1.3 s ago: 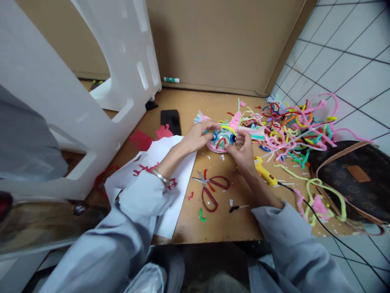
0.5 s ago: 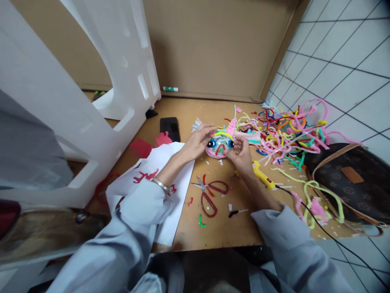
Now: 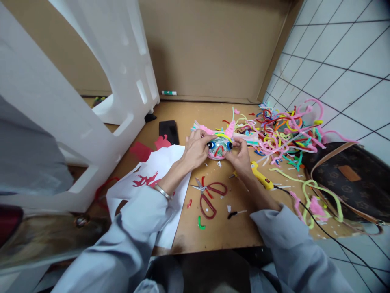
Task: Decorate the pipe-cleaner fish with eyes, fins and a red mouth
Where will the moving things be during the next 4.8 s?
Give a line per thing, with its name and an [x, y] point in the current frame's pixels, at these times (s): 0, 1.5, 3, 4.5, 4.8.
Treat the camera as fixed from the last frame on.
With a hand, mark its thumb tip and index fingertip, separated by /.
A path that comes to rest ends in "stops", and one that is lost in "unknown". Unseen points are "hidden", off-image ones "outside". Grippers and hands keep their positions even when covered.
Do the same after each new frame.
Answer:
left hand: [204, 146]/[216, 137] [216, 149]/[216, 137] [217, 152]/[213, 133] unknown

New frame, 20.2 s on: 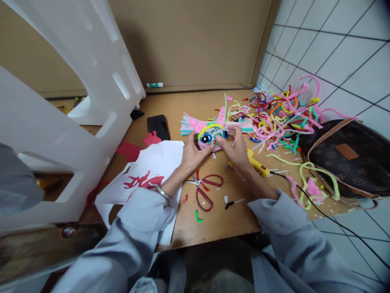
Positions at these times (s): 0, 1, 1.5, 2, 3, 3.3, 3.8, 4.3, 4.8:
yellow hot glue gun: [257, 164] [257, 164] [257, 164] [257, 164] [243, 160] [252, 151] [241, 133] [254, 125] [246, 126]
right hand: [217, 138]/[226, 129] [216, 139]/[226, 131] [215, 141]/[226, 132] [217, 138]/[227, 131] [247, 167]/[251, 164] [252, 159]/[259, 154] [246, 141]/[252, 130] [252, 134]/[259, 121] [248, 134]/[251, 124]

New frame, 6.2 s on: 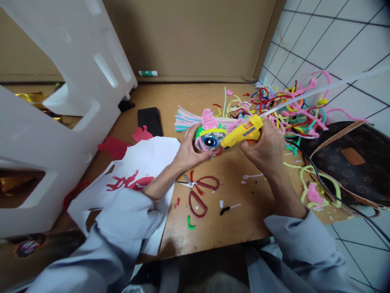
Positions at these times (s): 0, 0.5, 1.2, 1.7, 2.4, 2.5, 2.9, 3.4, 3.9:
yellow hot glue gun: [244, 132] [247, 130] [242, 132] [241, 132] [243, 131] [242, 131] [244, 131] [254, 155] [249, 163]
right hand: [245, 141]/[250, 128] [248, 139]/[254, 126] [246, 140]/[249, 129] [244, 141]/[246, 129] [247, 140]/[248, 129] [246, 140]/[247, 130] [247, 139]/[250, 129] [256, 160]/[261, 158] [232, 137]/[240, 122]

